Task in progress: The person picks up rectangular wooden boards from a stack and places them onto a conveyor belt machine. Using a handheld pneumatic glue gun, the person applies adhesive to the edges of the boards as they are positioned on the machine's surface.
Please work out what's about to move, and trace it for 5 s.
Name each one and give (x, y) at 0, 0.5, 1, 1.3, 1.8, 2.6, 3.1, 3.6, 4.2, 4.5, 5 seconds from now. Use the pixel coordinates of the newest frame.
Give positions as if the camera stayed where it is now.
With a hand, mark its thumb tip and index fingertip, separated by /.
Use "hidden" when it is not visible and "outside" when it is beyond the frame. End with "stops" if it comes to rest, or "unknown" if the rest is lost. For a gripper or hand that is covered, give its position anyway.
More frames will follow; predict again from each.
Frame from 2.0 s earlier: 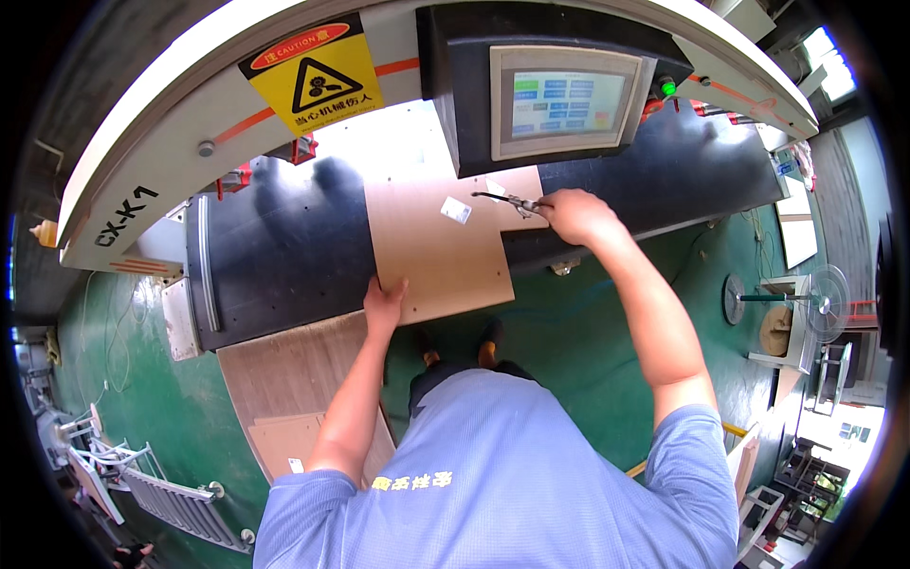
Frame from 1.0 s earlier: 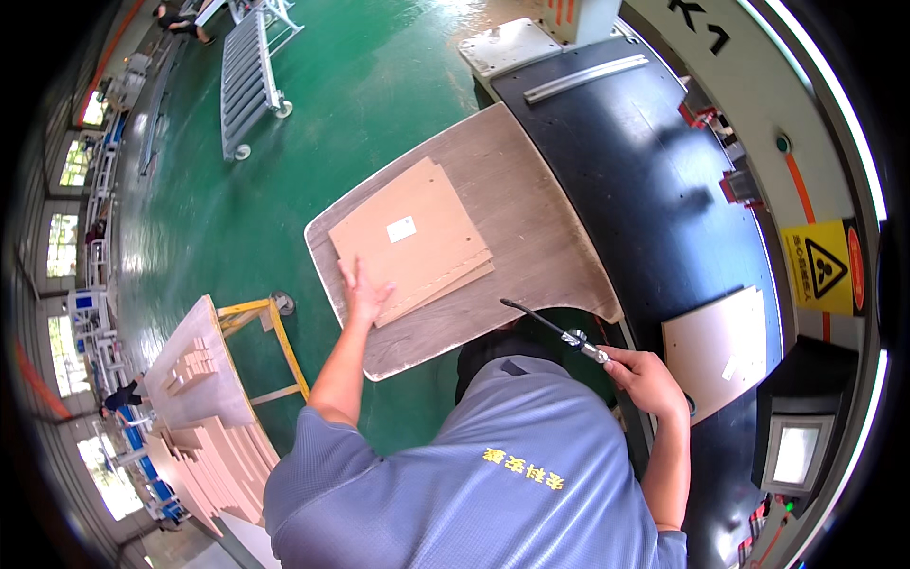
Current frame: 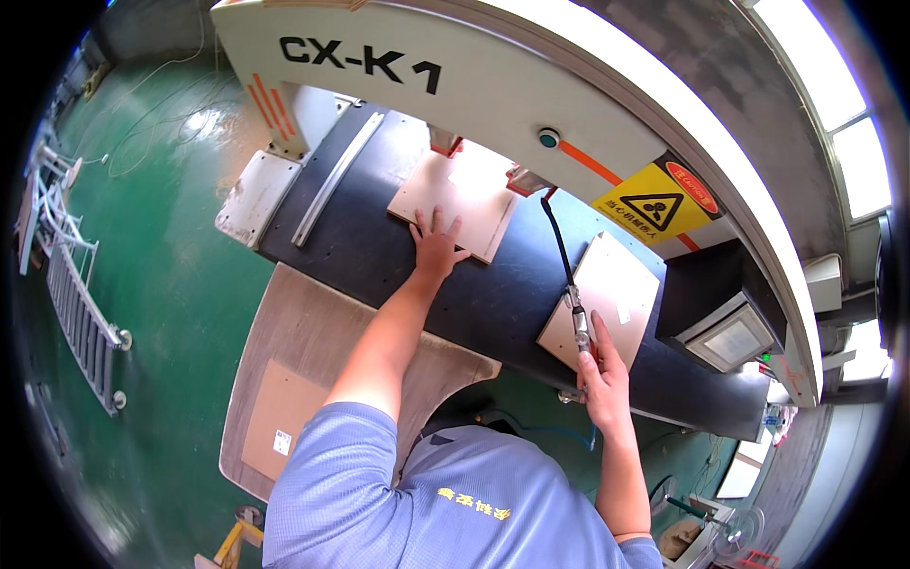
pneumatic gun with long black nozzle: (576, 306) (574, 261) (548, 361) (546, 403) (561, 398) (536, 408) (544, 403) (547, 414) (553, 407) stops
left hand: (465, 254)/(457, 219) (469, 247)/(460, 213) (467, 246)/(458, 212) (457, 242)/(453, 207) (456, 238)/(459, 199) (461, 204)/(460, 194) (454, 233)/(454, 200) (468, 247)/(464, 211) (473, 248)/(472, 211) unknown
right hand: (583, 353)/(593, 317) (572, 314)/(589, 276) (557, 394)/(558, 376) (563, 437)/(553, 417) (561, 432)/(556, 414) (534, 436)/(536, 420) (542, 438)/(544, 421) (549, 447)/(552, 430) stops

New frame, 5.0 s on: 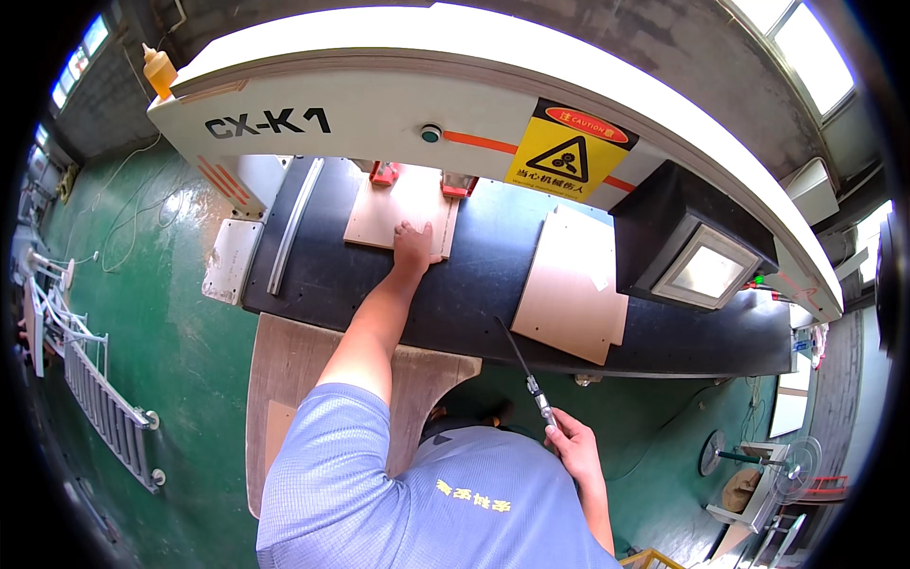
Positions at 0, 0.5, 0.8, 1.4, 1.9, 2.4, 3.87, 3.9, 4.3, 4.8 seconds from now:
pneumatic gun with long black nozzle: (535, 388) (534, 391) (549, 378) (515, 357) (476, 331) (588, 334) (512, 269) (511, 267) (495, 235) (487, 283)
wooden board with white label: (404, 212) (403, 212) (404, 210) (422, 274) (430, 292) (539, 293) (571, 293) stops
wooden board with white label: (279, 431) (279, 431) (279, 431) (279, 431) (279, 431) (279, 431) (399, 216) stops
left hand: (437, 258)/(425, 224) (436, 258)/(425, 223) (436, 258)/(427, 224) (436, 328)/(423, 297) (384, 335)/(371, 319) (502, 343)/(499, 319) (440, 262)/(416, 221) (440, 260)/(416, 219) (437, 257)/(415, 217) (424, 270)/(413, 238)
right hand: (547, 429)/(548, 412) (546, 429)/(546, 413) (551, 423)/(553, 407) (520, 407)/(512, 388) (487, 388)/(477, 372) (581, 384)/(579, 368) (531, 333)/(537, 293) (530, 330)/(536, 290) (516, 297)/(521, 257) (513, 331)/(516, 297)

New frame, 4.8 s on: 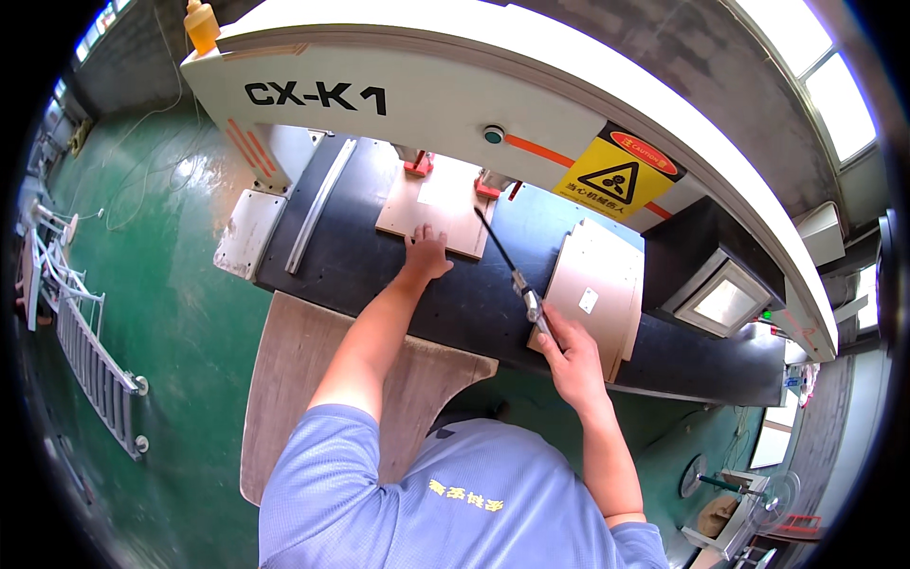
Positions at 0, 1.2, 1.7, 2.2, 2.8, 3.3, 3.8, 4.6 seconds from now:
pneumatic gun with long black nozzle: (523, 289) (567, 426) (563, 398) (546, 400) (559, 396) stops
left hand: (448, 265)/(440, 232) (433, 258)/(424, 233) (435, 252)/(422, 237) (435, 251)/(421, 237) (438, 255)/(426, 239) stops
right hand: (543, 338)/(549, 305) (596, 455)/(583, 435) (572, 421)/(567, 402) (556, 429)/(556, 422) (566, 427)/(567, 417) (568, 423)/(567, 411) (568, 425)/(564, 416) (566, 430)/(560, 420)

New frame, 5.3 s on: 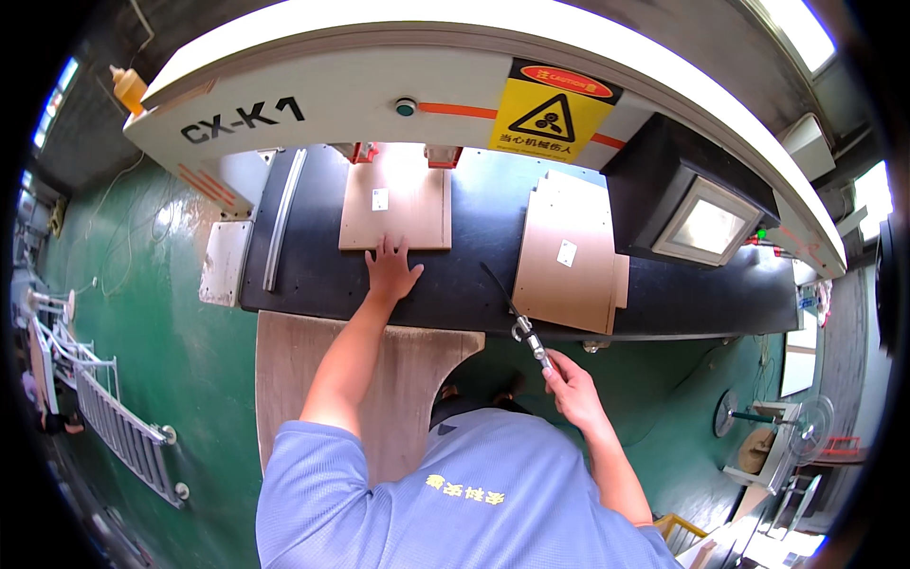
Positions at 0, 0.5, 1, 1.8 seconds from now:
pneumatic gun with long black nozzle: (525, 329) (445, 304) (471, 321) (611, 298)
wooden board with white label: (397, 199) (399, 267) (430, 287) (560, 276)
left hand: (418, 270)/(403, 239) (395, 351)/(376, 323) (395, 320)/(387, 315) (525, 300)/(505, 282)
right hand: (542, 375)/(543, 358) (467, 336)/(462, 319) (487, 377)/(473, 358) (625, 323)/(618, 312)

